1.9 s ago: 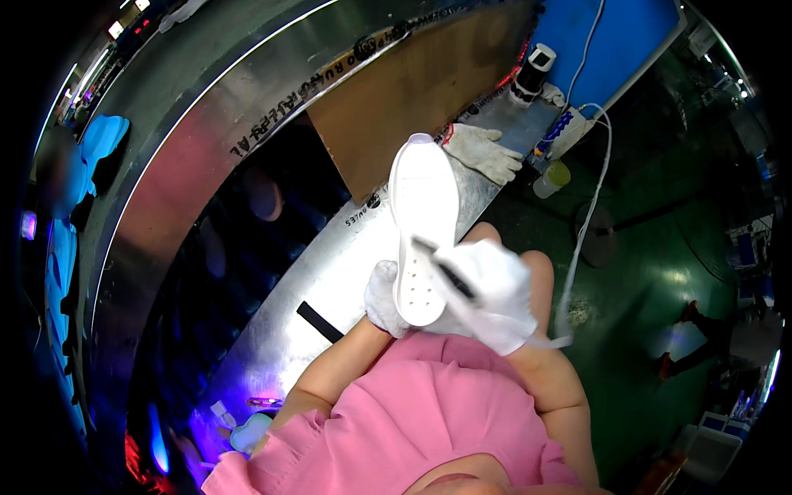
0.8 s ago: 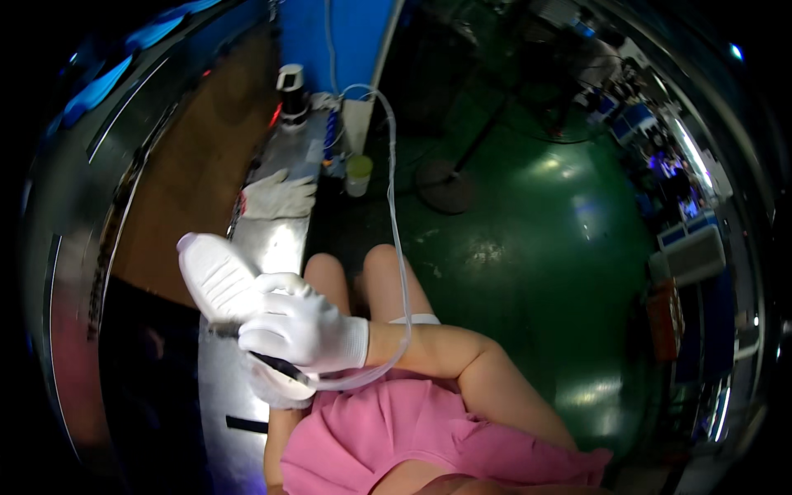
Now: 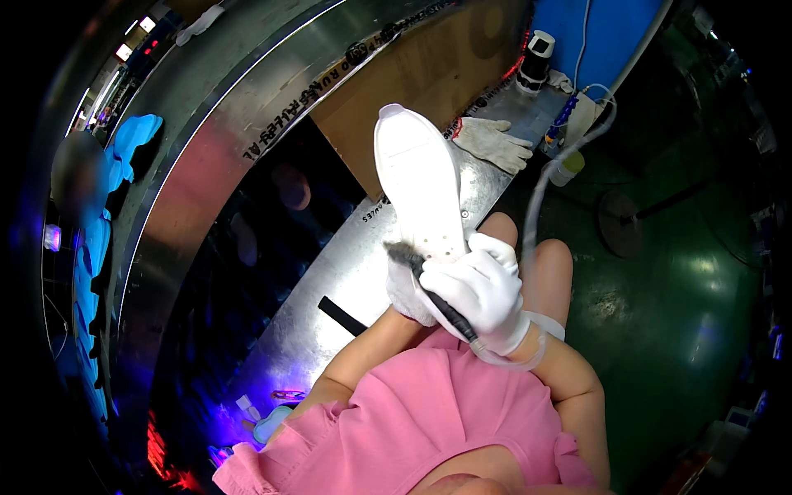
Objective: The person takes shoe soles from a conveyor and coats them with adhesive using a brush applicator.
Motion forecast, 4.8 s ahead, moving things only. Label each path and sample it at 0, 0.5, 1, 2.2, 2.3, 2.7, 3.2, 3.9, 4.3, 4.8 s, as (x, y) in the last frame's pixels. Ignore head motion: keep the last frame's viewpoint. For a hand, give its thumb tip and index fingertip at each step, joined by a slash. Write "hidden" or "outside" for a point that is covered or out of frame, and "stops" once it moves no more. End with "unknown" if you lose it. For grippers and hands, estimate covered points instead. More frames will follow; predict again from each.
white shoe sole: (422, 198) (415, 194) (400, 193) (453, 182) (456, 181) (433, 163) (480, 200) (486, 226) (477, 209) (474, 195)
black glue brush with hose: (436, 297) (438, 298) (447, 289) (449, 325) (462, 306) (442, 310) (455, 293) (482, 320) (485, 283) (531, 263)
left hand: (409, 232)/(442, 215) (413, 236)/(451, 221) (371, 237)/(432, 207) (404, 197)/(456, 197) (409, 202)/(449, 196) (406, 200)/(447, 184) (402, 222)/(448, 213) (439, 224)/(463, 212) (432, 211)/(453, 201) (411, 204)/(443, 194)
right hand: (439, 280)/(438, 269) (438, 285)/(439, 272) (443, 282)/(445, 268) (455, 316)/(445, 307) (455, 312)/(445, 298) (445, 309)/(434, 296) (457, 310)/(442, 297) (480, 309)/(459, 293) (497, 300)/(477, 284) (522, 284)/(511, 274)

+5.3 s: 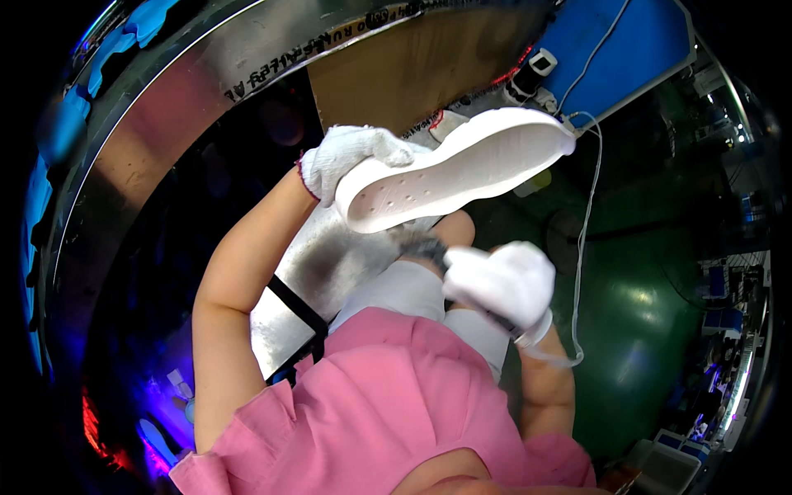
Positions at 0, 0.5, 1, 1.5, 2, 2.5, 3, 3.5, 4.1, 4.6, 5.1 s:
white shoe sole: (455, 171) (450, 110) (447, 153) (425, 121) outside stops
black glue brush with hose: (464, 285) (427, 313) (486, 226) (546, 303) (503, 268) (510, 254) (520, 255) (464, 213) (434, 286) (411, 322) (408, 319)
blue shoe sole: (151, 17) (151, 17) (151, 17) (151, 17) (151, 17) outside (386, 225) (405, 215) (405, 214) (410, 202) (439, 240)
left hand: (398, 156)/(429, 159) (385, 120)/(448, 132) (391, 173)/(450, 172) (357, 133)/(440, 134) (416, 18)/(437, 18) (216, 87)/(210, 58) (372, 263)/(378, 254) (367, 208)/(426, 218) (353, 217)/(434, 223) (362, 187)/(438, 200) (405, 198)/(426, 211)
right hand: (460, 280)/(452, 270) (415, 299)/(416, 293) (474, 216)/(482, 210) (506, 307)/(525, 283) (483, 272)/(493, 256) (505, 253)/(505, 237) (513, 251)/(516, 242) (454, 219)/(457, 217) (408, 287)/(415, 276) (393, 321)/(401, 309) (406, 325)/(402, 313)

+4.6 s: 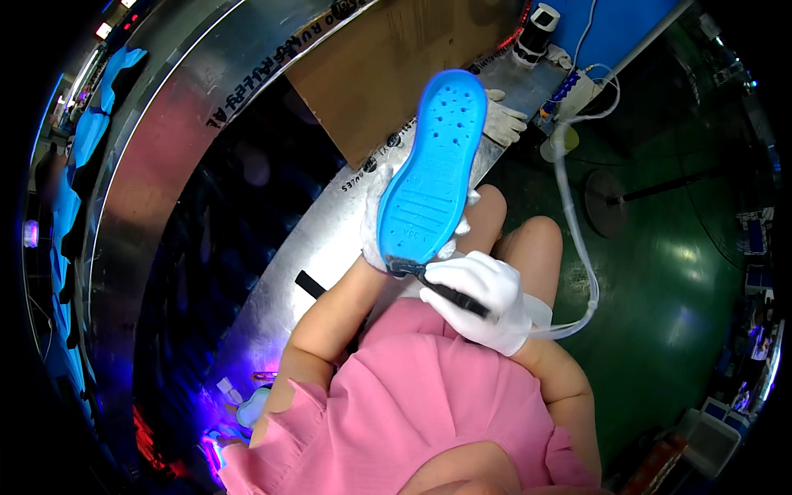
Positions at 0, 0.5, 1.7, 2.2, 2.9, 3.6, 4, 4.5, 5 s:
black glue brush with hose: (445, 291) (444, 289) (503, 277) (530, 246) (548, 220) (441, 191) (455, 181) (452, 219) (461, 206)
blue shoe sole: (433, 171) (464, 207) (423, 186) (270, 86) (129, 28) stops
blue shoe sole: (121, 72) (121, 72) (121, 72) (121, 72) (205, 113) (431, 160) (422, 166) (438, 176) (442, 183)
left hand: (380, 162)/(459, 164) (424, 166)/(450, 177) (386, 130)/(426, 151) unknown
right hand: (428, 292)/(434, 279) (442, 296)/(437, 284) (487, 275)/(484, 259) (508, 262)/(522, 234) (539, 214)/(538, 200) (427, 191)/(436, 190) (435, 184)/(440, 180) (437, 217)/(443, 210) (457, 208)/(453, 189)

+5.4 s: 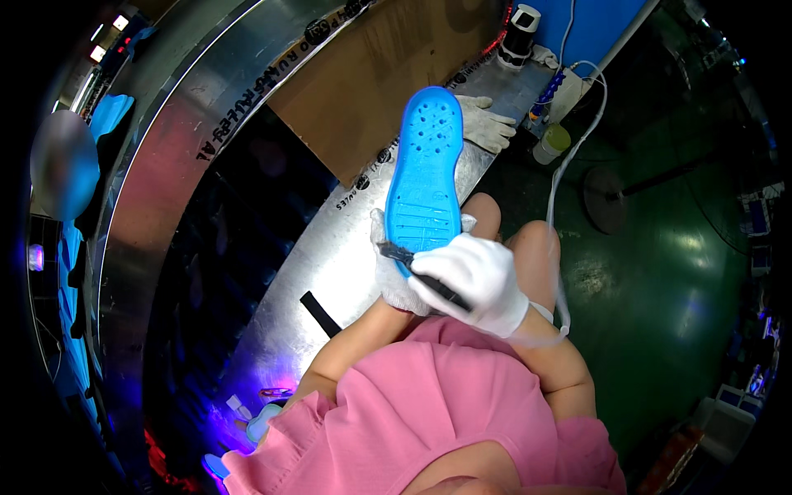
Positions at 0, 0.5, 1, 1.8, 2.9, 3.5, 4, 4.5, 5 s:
black glue brush with hose: (429, 278) (431, 289) (454, 270) (465, 286) (483, 285) (473, 291) (493, 231) (527, 220) (457, 183)
blue shoe sole: (424, 183) (424, 177) (473, 192) (453, 212) (444, 184) (434, 101) (166, 22) stops
blue shoe sole: (110, 115) (110, 115) (110, 115) (110, 115) (110, 115) (110, 115) (110, 115) (229, 139) (415, 202)
left hand: (372, 220)/(436, 197) (362, 191)/(448, 185) (379, 166)/(435, 171) (402, 173)/(436, 195) (388, 144)/(431, 165) (335, 93)/(412, 90) (169, 51)/(160, 42) (323, 267)/(311, 274) (370, 215)/(400, 211)
right hand: (422, 275)/(421, 264) (433, 282)/(428, 275) (447, 277)/(438, 263) (470, 288)/(454, 275) (455, 287)/(454, 276) (440, 309)/(438, 277) (477, 242)/(484, 220) (516, 224)/(521, 207) (445, 186)/(452, 186)

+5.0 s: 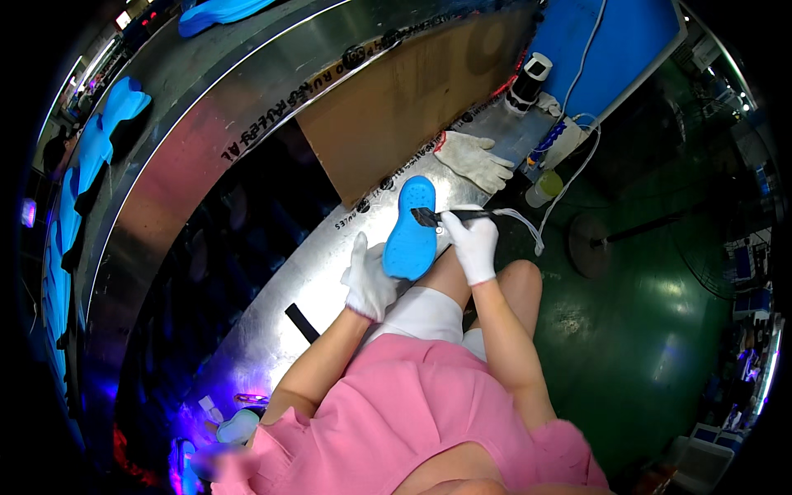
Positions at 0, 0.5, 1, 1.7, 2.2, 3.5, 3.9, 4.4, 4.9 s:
black glue brush with hose: (453, 217) (456, 248) (481, 242) (413, 313) (420, 322) (447, 268) (515, 258) (505, 287) (493, 266)
blue shoe sole: (412, 229) (429, 228) (411, 221) (391, 206) (438, 256) (417, 213) (393, 197) (183, 7) (157, 1)
blue shoe sole: (124, 103) (124, 103) (124, 103) (124, 103) (124, 103) (124, 103) (124, 103) (124, 103) (135, 87)
left hand: (370, 235)/(396, 236) (395, 239)/(439, 241) (388, 227)/(437, 234) (337, 200)/(410, 191) (402, 218)/(433, 225) (356, 197)/(424, 199) (336, 209)/(412, 197) (118, 77)/outside (176, 105)/(166, 104)
right hand: (442, 217)/(448, 218) (441, 246)/(450, 237) (455, 257)/(460, 243) (399, 314)/(401, 301) (415, 324)/(407, 310) (435, 260)/(438, 251) (490, 245)/(500, 233) (485, 284)/(493, 266) (482, 268)/(488, 252)

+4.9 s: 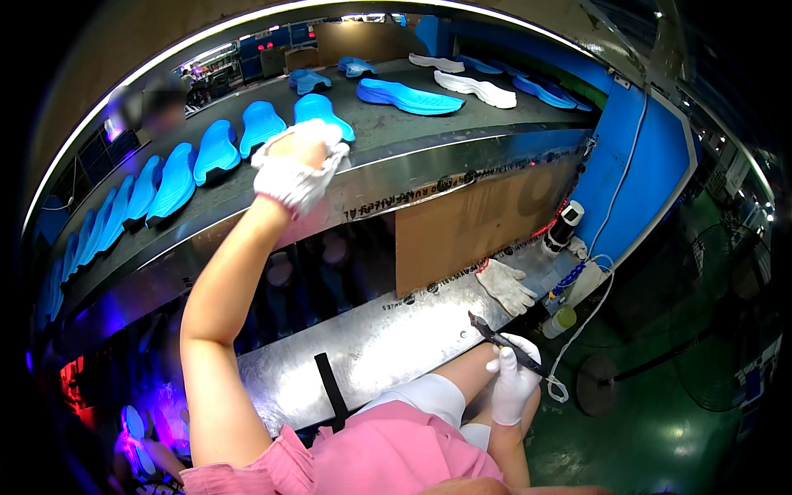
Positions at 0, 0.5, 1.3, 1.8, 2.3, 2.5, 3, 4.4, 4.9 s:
black glue brush with hose: (510, 349) (488, 344) (474, 340) (455, 354) (433, 374) (440, 373) (451, 368) (466, 366) (483, 363)
blue shoe sole: (322, 119) (426, 332) (448, 330) (438, 319) (444, 306) (458, 319) (463, 334) (368, 103) (356, 112)
left hand: (341, 152)/(330, 146) (421, 382)/(422, 369) (413, 328)/(451, 333) (398, 316)/(450, 322) (398, 291)/(457, 303) (417, 283)/(464, 304) (455, 293)/(470, 309) (352, 130)/(425, 146) (293, 151)/(287, 148)
right hand: (502, 348)/(508, 339) (489, 344)/(492, 341) (457, 341)/(465, 335) (438, 353)/(444, 346) (426, 368)/(434, 358) (435, 379)/(438, 368) (446, 372)/(449, 357) (449, 371)/(460, 357) (471, 364)/(479, 353)

